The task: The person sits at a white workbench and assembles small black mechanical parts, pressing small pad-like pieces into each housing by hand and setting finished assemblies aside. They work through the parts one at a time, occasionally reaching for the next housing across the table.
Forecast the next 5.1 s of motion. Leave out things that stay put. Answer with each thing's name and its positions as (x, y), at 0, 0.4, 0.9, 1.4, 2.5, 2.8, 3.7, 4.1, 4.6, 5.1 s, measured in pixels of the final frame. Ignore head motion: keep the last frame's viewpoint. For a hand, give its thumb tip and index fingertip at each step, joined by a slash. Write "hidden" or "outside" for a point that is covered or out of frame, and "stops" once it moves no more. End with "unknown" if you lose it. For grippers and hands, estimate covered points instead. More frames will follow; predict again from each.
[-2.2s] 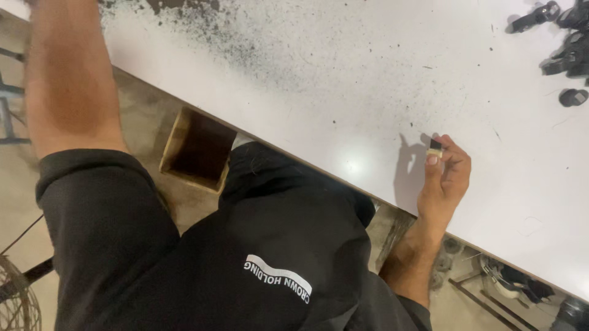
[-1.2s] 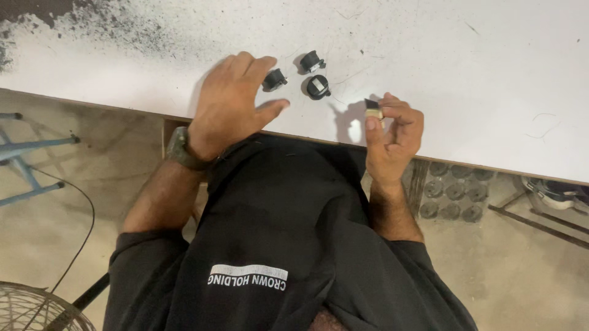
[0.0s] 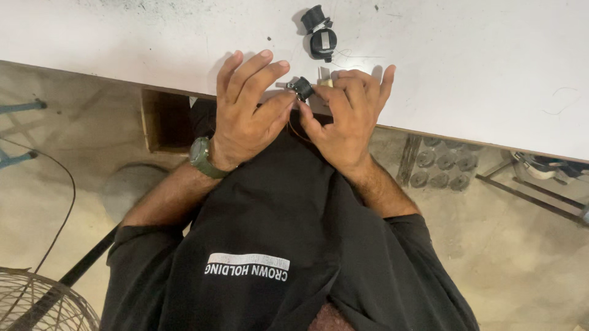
small blade with taped handle: (325, 81) (310, 116) (313, 121) (313, 123) (328, 96) (328, 74) (314, 114) (313, 118) (314, 119) (391, 86)
black coil bobbin: (301, 88) (301, 90) (302, 90) (302, 91) (305, 84) (305, 86) (305, 88) (307, 87) (309, 91) (416, 47)
left hand: (289, 98)/(289, 97) (288, 101)/(286, 100) (286, 102)/(284, 107) (284, 100)/(286, 98) (286, 96)/(285, 74) (280, 97)/(280, 94) (287, 100)/(279, 99) (289, 98)/(283, 95) (289, 100)/(285, 98) (325, 80)/(335, 29)
right hand: (302, 103)/(317, 89) (306, 116)/(316, 110) (307, 111)/(310, 111) (306, 113)/(310, 112) (322, 104)/(318, 97) (300, 98)/(315, 80) (309, 115)/(318, 109) (309, 115)/(313, 112) (313, 117)/(313, 112) (389, 89)/(397, 82)

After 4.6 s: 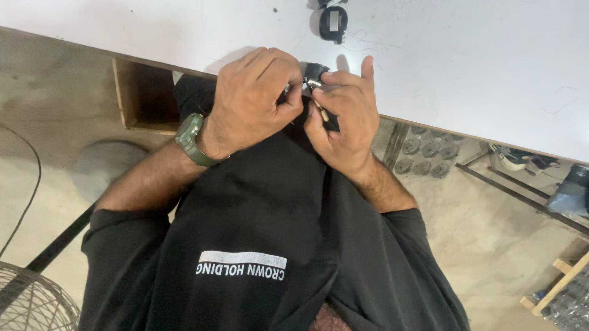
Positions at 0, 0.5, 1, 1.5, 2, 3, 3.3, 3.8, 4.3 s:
small blade with taped handle: (318, 106) (402, 76) (489, 79) (461, 69) (380, 72) (359, 124) (360, 124) (412, 91) (348, 60)
black coil bobbin: (315, 74) (434, 34) (434, 34) (422, 50) (368, 97) (365, 91) (363, 91) (464, 70) (464, 70)
black coil bobbin: (333, 23) (333, 23) (333, 23) (333, 23) (333, 23) (333, 23) (333, 23) (326, 32) (325, 81)
left hand: (294, 83)/(290, 81) (335, 63)/(355, 7) (483, 44)/outside (428, 55)/(425, 19) (349, 101)/(356, 78) (341, 101)/(335, 97) (340, 103)/(337, 98) (343, 35)/(330, 15) (318, 61)/(325, 29)
right hand: (317, 103)/(319, 99) (399, 78)/(409, 71) (483, 84)/(501, 79) (432, 92)/(439, 80) (346, 99)/(366, 78) (354, 118)/(363, 116) (356, 116)/(361, 114) (402, 107)/(399, 96) (318, 93)/(338, 71)

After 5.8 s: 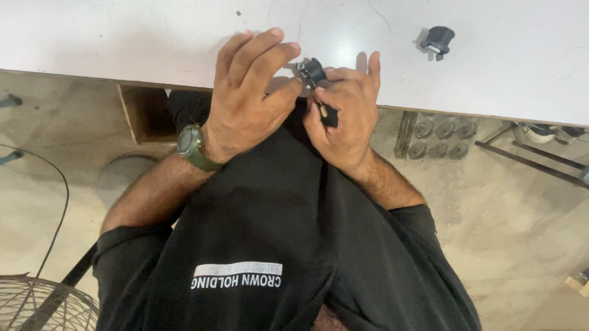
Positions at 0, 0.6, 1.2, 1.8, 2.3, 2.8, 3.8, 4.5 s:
small blade with taped handle: (321, 106) (320, 106) (316, 103) (332, 51) (324, 60) (323, 99) (378, 60) (311, 41)
black coil bobbin: (311, 72) (311, 71) (310, 70) (312, 69) (309, 78) (309, 78) (434, 42) (434, 42)
black coil bobbin: hidden hidden hidden hidden hidden hidden outside (281, 60)
left hand: (293, 89)/(295, 86) (290, 81)/(290, 82) (289, 82)/(292, 80) (294, 78)/(290, 70) (293, 82)/(291, 80) (289, 85)/(281, 84) outside (262, 78)/(266, 76)
right hand: (314, 97)/(320, 94) (314, 101)/(322, 100) (312, 91)/(313, 94) (304, 82)/(320, 56) (307, 95)/(315, 70) (315, 99)/(324, 92) (373, 81)/(362, 68) (291, 78)/(297, 50)

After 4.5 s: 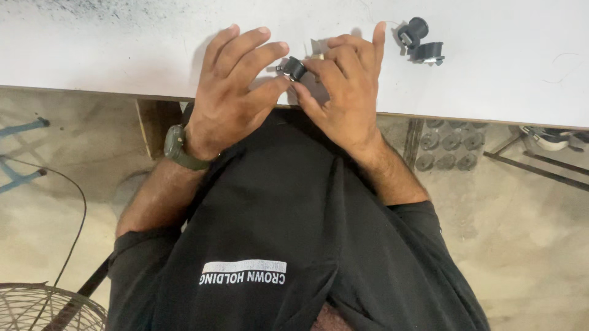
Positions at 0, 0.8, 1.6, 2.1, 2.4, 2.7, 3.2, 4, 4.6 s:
small blade with taped handle: (318, 54) (311, 98) (309, 108) (306, 114) (309, 110) (321, 82) (316, 66) (325, 71) (310, 111)
black coil bobbin: (293, 69) (296, 71) (297, 76) (293, 77) (294, 78) (296, 76) (296, 85) stops
left hand: (275, 88)/(279, 85) (280, 92)/(277, 87) (282, 85)/(280, 82) (275, 87)/(275, 89) (275, 88)/(277, 87) (275, 87)/(273, 56) (275, 92)/(273, 90) stops
right hand: (301, 88)/(306, 63) (307, 98)/(311, 90) (303, 101)/(305, 96) (300, 103)/(300, 101) (304, 98)/(301, 97) (321, 94)/(312, 87) (299, 99)/(302, 75) (307, 99)/(313, 83) (306, 107)/(309, 102)

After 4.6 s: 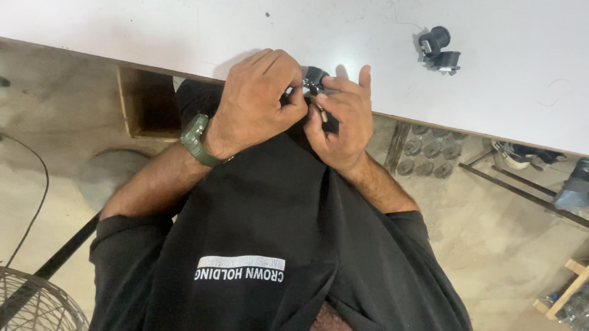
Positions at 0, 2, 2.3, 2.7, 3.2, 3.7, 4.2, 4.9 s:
small blade with taped handle: (320, 109) outside (474, 45) (371, 73) (324, 56) (341, 64) (323, 105) (322, 104)
black coil bobbin: hidden hidden outside (303, 65) (295, 71) (309, 75) (312, 73) (313, 72)
right hand: (315, 103)/(321, 99) outside (464, 42)/(508, 19) (354, 100)/(356, 83) (300, 92)/(313, 62) (313, 92)/(327, 72) (316, 97)/(320, 94) (315, 96)/(320, 94)

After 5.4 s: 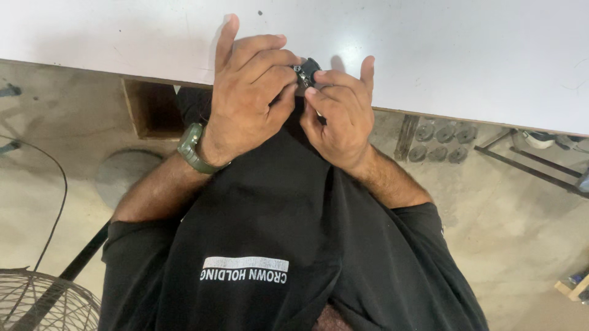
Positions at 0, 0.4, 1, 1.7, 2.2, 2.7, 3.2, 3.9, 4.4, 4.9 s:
small blade with taped handle: (318, 110) (342, 77) (335, 61) (319, 103) (325, 112) (382, 49) (335, 55) (354, 68) (327, 104) (325, 105)
black coil bobbin: (307, 72) (310, 73) (314, 74) (314, 76) (317, 77) outside stops
black coil bobbin: hidden hidden hidden hidden hidden outside (310, 74) (313, 68) stops
left hand: (287, 81)/(291, 81) (286, 78)/(283, 60) (294, 81)/(299, 79) (296, 79)/(288, 77) (300, 85)/(294, 83) outside (272, 80)/(316, 51) (301, 119)/(281, 95) (294, 81)/(295, 77) (298, 82)/(299, 80)
right hand: (312, 91)/(312, 96) (335, 92)/(331, 83) (311, 90)/(323, 65) (314, 102)/(323, 97) (313, 97)/(319, 97) (375, 70)/(367, 55) (306, 87)/(325, 66) (330, 86)/(339, 75) (318, 92)/(324, 89) (315, 93)/(321, 89)

